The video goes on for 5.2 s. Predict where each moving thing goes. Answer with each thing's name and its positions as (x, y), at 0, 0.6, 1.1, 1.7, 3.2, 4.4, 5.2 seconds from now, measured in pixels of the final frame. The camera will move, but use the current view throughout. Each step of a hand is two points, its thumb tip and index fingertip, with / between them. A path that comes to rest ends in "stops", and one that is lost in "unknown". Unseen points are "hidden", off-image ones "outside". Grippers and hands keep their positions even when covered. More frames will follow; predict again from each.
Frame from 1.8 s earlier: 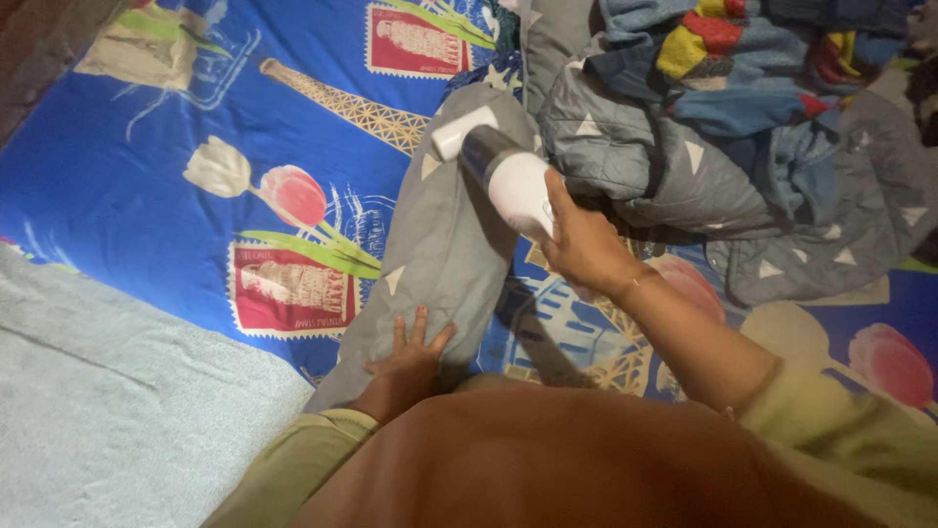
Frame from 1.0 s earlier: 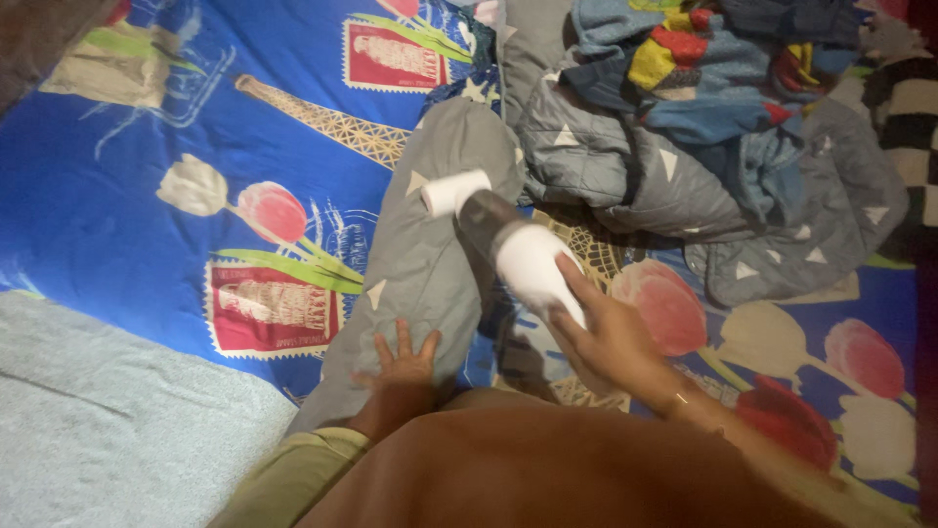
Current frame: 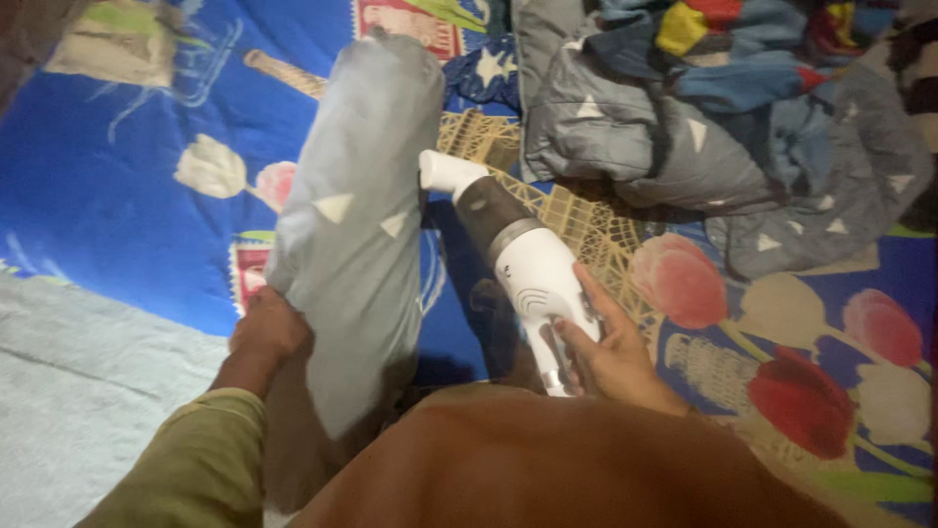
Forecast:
white handheld vacuum cleaner: (528, 264) (412, 205) (391, 180) (385, 151) (328, 169) (424, 131) (428, 195)
gray bolster pillow with white triangles: (349, 271) (308, 275) (308, 267) stops
left hand: (302, 319)/(279, 301) (303, 385)/(296, 341) (296, 408)/(298, 390) (295, 425)/(296, 416) (296, 360)/(301, 337) (296, 379)/(292, 371) (295, 373)/(296, 370)
right hand: (557, 330)/(575, 271) (431, 252)/(449, 202) (414, 234)/(434, 171) (403, 201)/(421, 146) (376, 221)/(351, 158) (431, 166)/(442, 151) (446, 242)/(476, 194)

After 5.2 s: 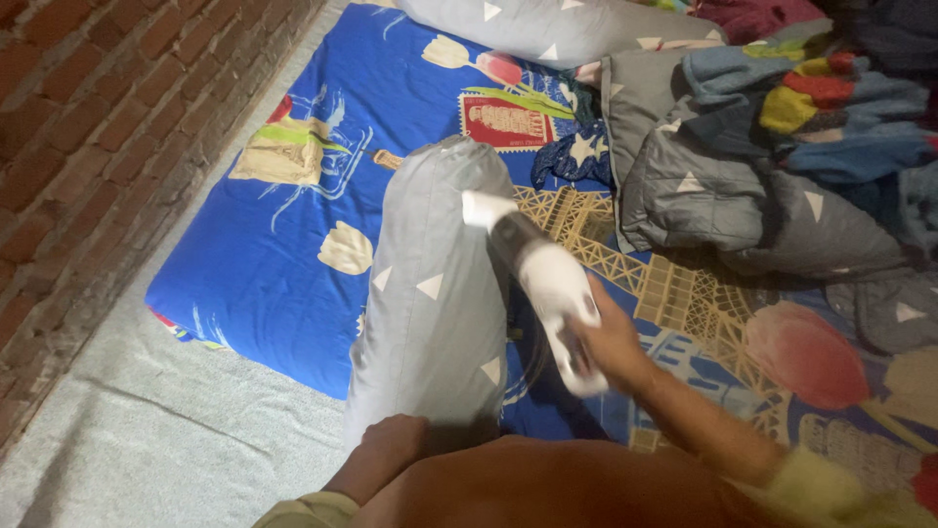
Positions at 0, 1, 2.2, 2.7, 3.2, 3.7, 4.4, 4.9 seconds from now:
white handheld vacuum cleaner: (548, 274) (452, 260) (520, 265) (570, 301) (638, 286) (652, 247) (642, 267) (610, 304)
gray bolster pillow with white triangles: (429, 330) (429, 330) (434, 345) (430, 333) (460, 325) (475, 326) (459, 335) (448, 341)
left hand: (421, 442)/(419, 439) (402, 464)/(402, 457) (413, 364)/(398, 344) (416, 317)/(390, 314) (477, 322)/(437, 308) (535, 346)/(501, 308) (471, 338)/(426, 313) (413, 345)/(401, 351)
right hand: (569, 319)/(592, 272) (507, 297)/(508, 234) (549, 314)/(579, 265) (597, 383)/(617, 330) (655, 373)/(678, 322) (659, 334)/(668, 276) (649, 319)/(674, 275) (624, 375)/(657, 323)

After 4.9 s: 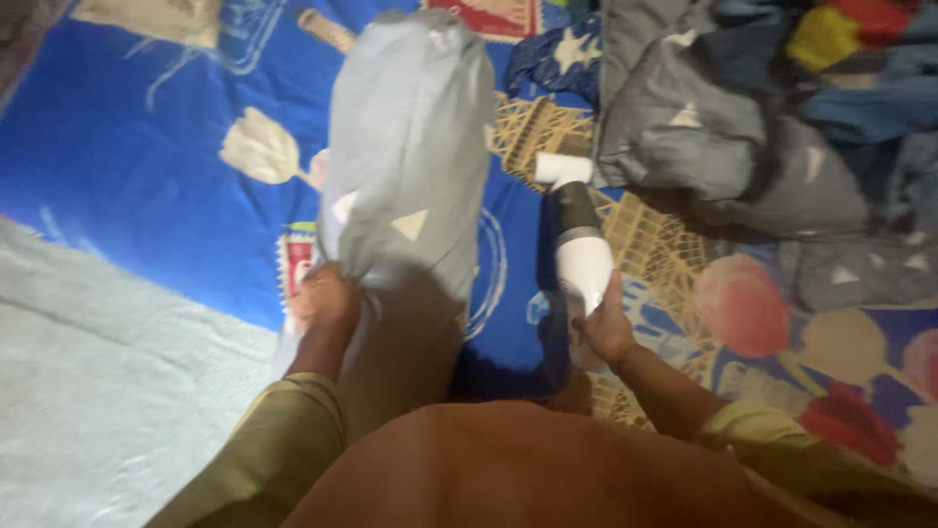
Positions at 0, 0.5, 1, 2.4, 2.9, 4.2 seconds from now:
white handheld vacuum cleaner: (582, 257) (556, 264) (530, 267) stops
gray bolster pillow with white triangles: (390, 271) (392, 265) (405, 266) (250, 29) (237, 17) (246, 64)
left hand: (348, 274)/(334, 279) (354, 281)/(357, 268) (365, 303)/(369, 290) outside (211, 34)/outside (129, 284)/(104, 272)
right hand: (577, 323)/(620, 272) (547, 326)/(592, 280) (482, 235)/(478, 240) outside outside/(296, 17) (323, 5)/(346, 33)

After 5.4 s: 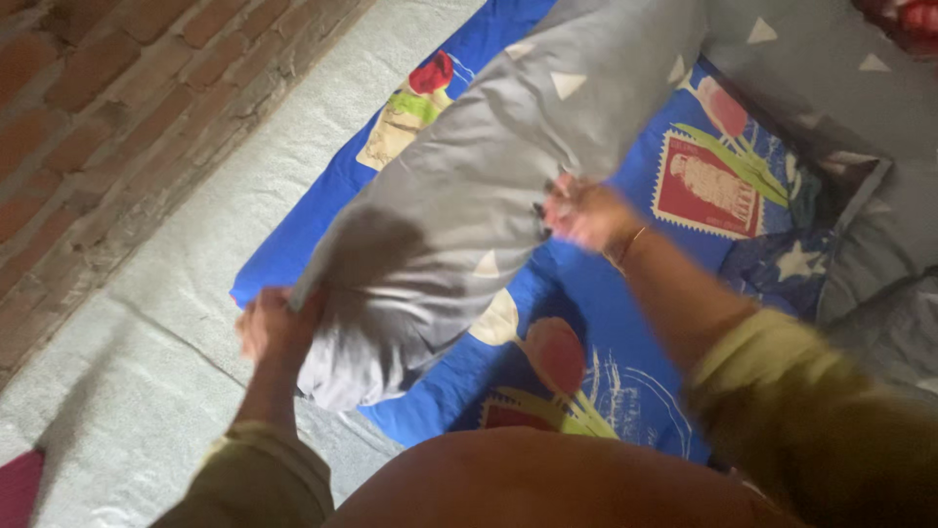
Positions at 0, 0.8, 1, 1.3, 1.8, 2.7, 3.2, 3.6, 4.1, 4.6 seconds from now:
white handheld vacuum cleaner: (762, 407) (762, 407) (762, 407) (762, 407) (757, 493) (556, 402) (570, 316) (535, 345) (469, 379) (483, 149)
gray bolster pillow with white triangles: (491, 183) (464, 186) (455, 194) (442, 192) (399, 191) (478, 174) stops
left hand: (320, 297)/(289, 302) (316, 395)/(285, 380) (281, 431)/(254, 417) (365, 399)/(353, 382) (378, 338)/(381, 336) (395, 354)/(380, 309) (375, 368)/(371, 321) (369, 370)/(364, 327) (329, 390)/(355, 356) (333, 396)/(346, 364)
right hand: (557, 198)/(554, 194) (635, 378)/(634, 367) (685, 413)/(693, 400) (743, 472)/(755, 471) outside (560, 453)/(578, 404) (574, 360)/(579, 338) (545, 396)/(569, 351) (499, 435)/(526, 360) (474, 205)/(515, 142)

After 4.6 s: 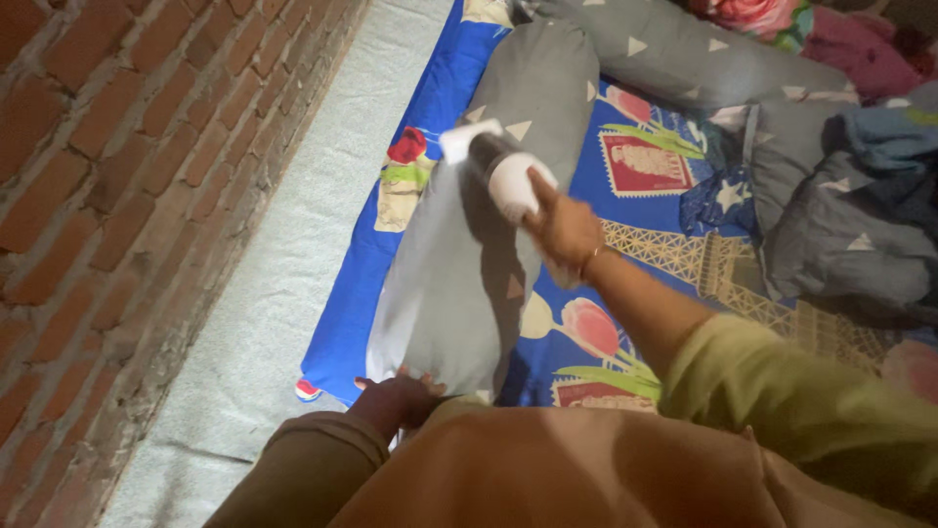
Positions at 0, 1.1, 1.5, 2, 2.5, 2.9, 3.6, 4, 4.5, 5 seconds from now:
white handheld vacuum cleaner: (516, 180) (633, 64) (667, 92) (677, 198) (633, 244) (631, 279) (487, 250) (445, 311) (528, 426) (699, 465)
left hand: (452, 409)/(444, 388) (459, 359)/(452, 336) (457, 361)/(462, 343) (464, 379)/(454, 353) (445, 395)/(445, 359) (445, 399)/(444, 361) (448, 420)/(443, 368) (432, 432)/(434, 384) (410, 440)/(430, 383) (451, 421)/(438, 371)
right hand: (521, 220)/(533, 170) (610, 130)/(635, 104) (630, 169)/(640, 144) (620, 299)/(645, 257) (586, 305)/(613, 257) (588, 344)/(603, 292) (514, 278)/(524, 222) (491, 333)/(490, 265) (551, 400)/(549, 321) (620, 431)/(624, 364)

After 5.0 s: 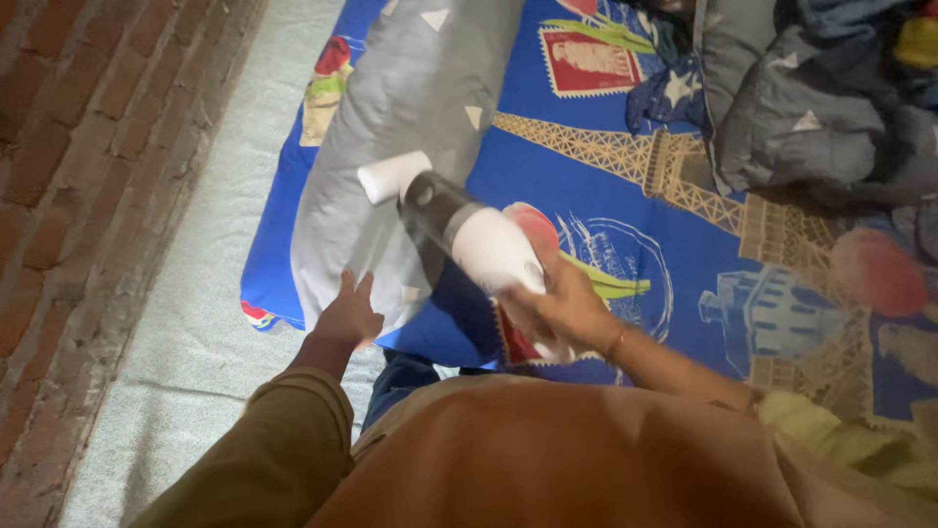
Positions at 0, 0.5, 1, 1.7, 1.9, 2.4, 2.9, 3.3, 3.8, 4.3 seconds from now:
white handheld vacuum cleaner: (481, 243) (513, 270) (510, 279) (502, 180) (475, 241) (448, 177) (374, 207) (317, 125) (307, 156) (358, 65)
left hand: (378, 319)/(364, 275) (371, 329)/(368, 287) (376, 298)/(384, 262) (355, 304)/(382, 286) (348, 314)/(378, 286) (337, 331)/(356, 305) (245, 401)/(250, 377) (95, 368)/(103, 348) (51, 383)/(52, 367) (94, 180)/(112, 170)
right hand: (507, 291)/(519, 231) (529, 322)/(535, 278) (523, 330)/(534, 280) (501, 222)/(517, 198) (478, 289)/(511, 249) (459, 230)/(487, 179) (403, 260)/(410, 191) (317, 165)/(354, 118) (299, 196)/(340, 159) (342, 89)/(387, 67)

